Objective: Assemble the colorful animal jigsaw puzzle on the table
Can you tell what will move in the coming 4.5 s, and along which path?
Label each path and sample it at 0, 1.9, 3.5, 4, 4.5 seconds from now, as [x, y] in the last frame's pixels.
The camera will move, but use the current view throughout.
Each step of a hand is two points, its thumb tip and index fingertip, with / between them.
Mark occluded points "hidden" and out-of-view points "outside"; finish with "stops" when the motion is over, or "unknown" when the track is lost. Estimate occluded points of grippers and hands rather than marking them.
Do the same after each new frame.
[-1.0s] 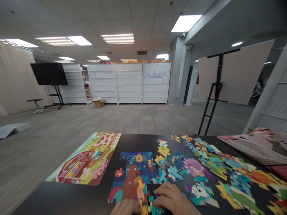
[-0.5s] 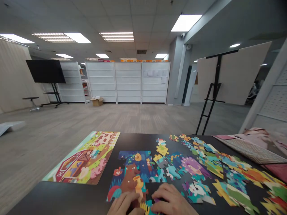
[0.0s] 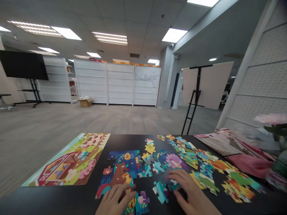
white rabbit puzzle section: [174, 184] [174, 184] [157, 200] [163, 201] [163, 201]
left hand: [134, 211]/[136, 195] [132, 206]/[137, 200] [151, 207]/[147, 196] unknown
right hand: [174, 192]/[165, 178] [177, 190]/[170, 179] [167, 209]/outside [168, 178]/[156, 163] [165, 174]/[156, 162]

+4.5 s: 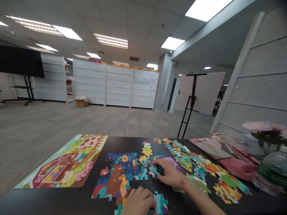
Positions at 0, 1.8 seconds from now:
right hand: [161, 177]/[152, 165] [162, 183]/[158, 176]

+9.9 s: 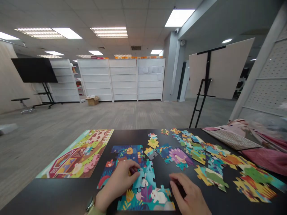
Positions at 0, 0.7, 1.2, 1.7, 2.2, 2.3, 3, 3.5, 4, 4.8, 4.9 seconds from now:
light turquoise puzzle piece: [140, 179] [139, 178] [136, 157] [139, 176] [165, 185] [166, 182] [163, 180] [161, 180] [161, 184] [160, 178] [162, 181]
left hand: [138, 173]/[141, 170] [139, 174]/[139, 170] [136, 152]/[133, 153] [145, 170]/[145, 169] [177, 188]/[169, 169] [177, 187]/[167, 167] [163, 182]/[160, 169] [152, 192]/[154, 183] [145, 196]/[153, 182] [151, 206]/[153, 180] [144, 190]/[152, 178]
right hand: [172, 182]/[169, 179] [171, 181]/[169, 179] [172, 181]/[169, 179] [174, 181]/[168, 180] [173, 179]/[167, 168] [171, 178]/[166, 166] [167, 179]/[168, 181] [168, 181]/[164, 180] [163, 200]/[157, 187] [174, 185]/[164, 179] [181, 177]/[169, 167]

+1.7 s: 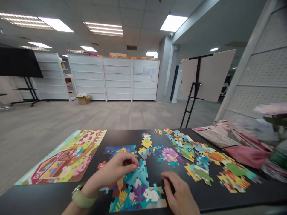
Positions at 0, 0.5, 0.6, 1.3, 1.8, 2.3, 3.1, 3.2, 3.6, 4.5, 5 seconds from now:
purple peacock puzzle section: [170, 155] [170, 155] [170, 155] [170, 155] [170, 155] [170, 155] [170, 155] [170, 155] [168, 157] [160, 161] [160, 161]
light turquoise puzzle piece: [133, 176] [158, 183] [158, 180] [156, 178] [154, 178] [154, 182] [152, 177] [155, 179] stops
left hand: [139, 169]/[138, 169] [169, 185]/[162, 168] [169, 184]/[160, 165] [156, 180]/[153, 168] [145, 191]/[147, 181] [138, 195]/[146, 181] [144, 205]/[146, 179] [137, 190]/[146, 177] unknown
right hand: [166, 179]/[160, 178] [165, 177]/[160, 167] [164, 176]/[159, 165] [160, 177]/[161, 179] [160, 179]/[156, 179] [155, 197]/[150, 186] [166, 183]/[156, 177] [173, 174]/[161, 166] [174, 168]/[170, 157] [159, 151]/[154, 147] [160, 152]/[154, 149]

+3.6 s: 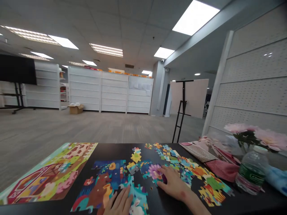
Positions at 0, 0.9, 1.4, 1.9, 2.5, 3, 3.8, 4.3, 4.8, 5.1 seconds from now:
purple peacock puzzle section: [155, 172] [147, 176] [148, 176] [146, 175] [151, 177] [145, 174] [137, 166] stops
yellow and blue puzzle piece: [132, 168] [131, 167] [132, 165] [127, 158] [122, 154] [114, 158] hidden hidden hidden hidden
right hand: [159, 182]/[157, 171] [147, 165]/[142, 161] [147, 166]/[143, 164] [147, 166]/[143, 164] [153, 154]/[148, 155] [144, 168]/[142, 162] [137, 162]/[136, 158] [136, 162]/[135, 158] [136, 166]/[134, 161] [136, 165]/[135, 159]

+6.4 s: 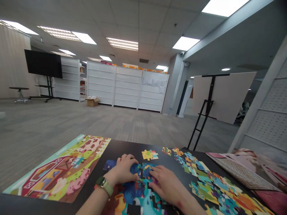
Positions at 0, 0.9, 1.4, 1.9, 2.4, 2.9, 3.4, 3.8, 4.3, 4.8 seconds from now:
purple peacock puzzle section: [153, 179] [155, 182] [159, 185] stops
left hand: [138, 182]/[139, 166] [144, 181]/[145, 167] [147, 187]/[149, 175] [146, 186]/[148, 175] [145, 189]/[148, 176] [144, 197]/[146, 168] [145, 197]/[146, 163] [146, 198]/[147, 164] [145, 198]/[148, 166] [144, 185]/[146, 178]
right hand: [150, 183]/[148, 176] [154, 176]/[150, 173] [166, 214]/[155, 181] [167, 204]/[157, 187] [164, 210]/[155, 182] [161, 200]/[156, 175] [159, 197]/[156, 171] [160, 196]/[156, 171] [158, 195]/[157, 171] [157, 196]/[155, 176]

